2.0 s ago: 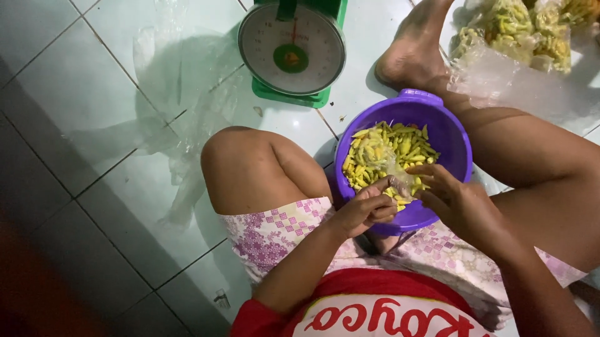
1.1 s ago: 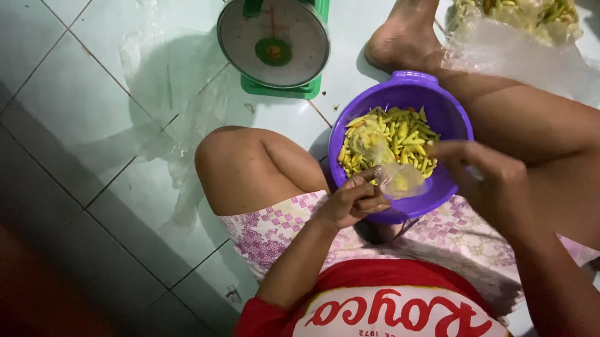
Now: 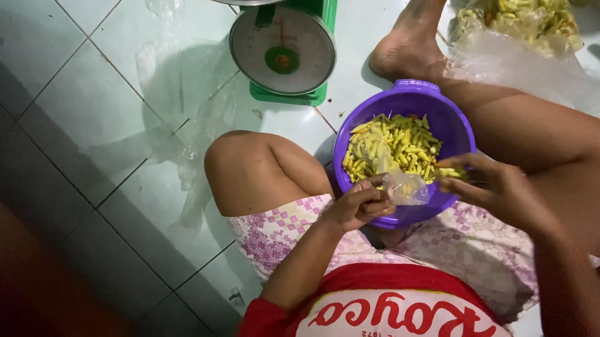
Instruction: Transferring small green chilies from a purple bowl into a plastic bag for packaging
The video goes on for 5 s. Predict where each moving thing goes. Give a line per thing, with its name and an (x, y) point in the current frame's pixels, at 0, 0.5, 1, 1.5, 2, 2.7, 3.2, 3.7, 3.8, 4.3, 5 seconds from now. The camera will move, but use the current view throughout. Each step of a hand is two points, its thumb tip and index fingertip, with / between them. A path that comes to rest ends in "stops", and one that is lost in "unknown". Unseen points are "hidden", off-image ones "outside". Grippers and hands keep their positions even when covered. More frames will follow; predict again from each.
small clear plastic bag of chilies: (390, 168) (378, 166) (380, 166) (388, 161) (381, 164) (385, 166) (378, 164) (379, 164) (381, 164) (372, 141) (370, 143)
handful of green chilies: (449, 173) (418, 187) (415, 190) hidden hidden hidden hidden hidden hidden hidden hidden
handful of green chilies: hidden hidden hidden hidden hidden (459, 180) (421, 185) hidden hidden hidden hidden
left hand: (386, 195)/(389, 187) (390, 196)/(402, 192) (394, 196)/(404, 186) (386, 189)/(397, 179) (373, 189)/(381, 184) (374, 187)/(385, 189) (384, 187)/(396, 192) (379, 188)/(389, 190) (380, 189)/(391, 191) (377, 187)/(392, 174) (376, 182)/(387, 179)
right hand: (447, 187)/(440, 169) (423, 197)/(409, 181) (417, 198)/(408, 187) (429, 187)/(417, 159) (400, 160)/(393, 141) (451, 191)/(440, 173) (412, 197)/(408, 180) (446, 193)/(446, 190) (441, 226)/(425, 220) (409, 189)/(403, 184) (457, 175)/(456, 149)

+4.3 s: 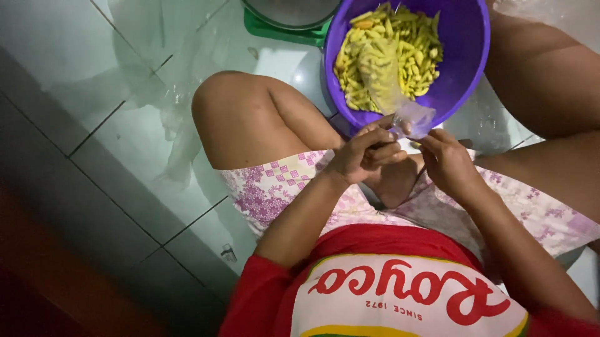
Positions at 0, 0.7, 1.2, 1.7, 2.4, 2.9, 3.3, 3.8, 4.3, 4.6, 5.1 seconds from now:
small clear plastic bag of chilies: (389, 89) (395, 86) (394, 86) (401, 121) (402, 171) (406, 160) (413, 159) (413, 146) (420, 138) (411, 145) (413, 120)
purple plastic bowl: (407, 54) (407, 54) (417, 46) (421, 51) (425, 108) stops
handful of green chilies: hidden hidden hidden hidden hidden (457, 110) (475, 159) (461, 155) (453, 158) hidden hidden
left hand: (395, 141)/(414, 126) (395, 133)/(411, 131) (394, 133)/(405, 133) (405, 161)/(417, 159) (398, 199)/(413, 205) (399, 180)/(419, 182) (397, 168)/(412, 168) (403, 159)/(430, 159) (415, 173)/(437, 153) (417, 183)/(433, 181) (405, 164)/(419, 162)
right hand: (420, 147)/(414, 142) (469, 137)/(471, 108) (479, 123)/(465, 105) (422, 159)/(407, 145) (386, 117)/(378, 89) (447, 125)/(446, 108) (465, 177)/(453, 155) (450, 176)/(451, 144) (473, 172)/(459, 148) (464, 178)/(457, 164) (457, 153)/(446, 125)

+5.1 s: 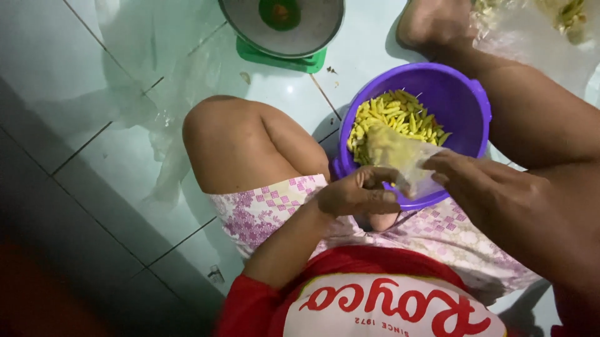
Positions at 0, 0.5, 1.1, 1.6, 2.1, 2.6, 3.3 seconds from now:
left hand: (394, 199)/(408, 198) (393, 198)/(404, 196) (399, 197)/(407, 197) (401, 202)/(411, 204) (417, 209)/(432, 206) (418, 208)/(426, 205) (405, 190)/(409, 185)
right hand: (443, 191)/(433, 164) (426, 140)/(421, 125) (445, 173)/(442, 159) (452, 200)/(436, 180) (446, 188)/(437, 164) (451, 187)/(441, 167) (413, 187)/(410, 166)

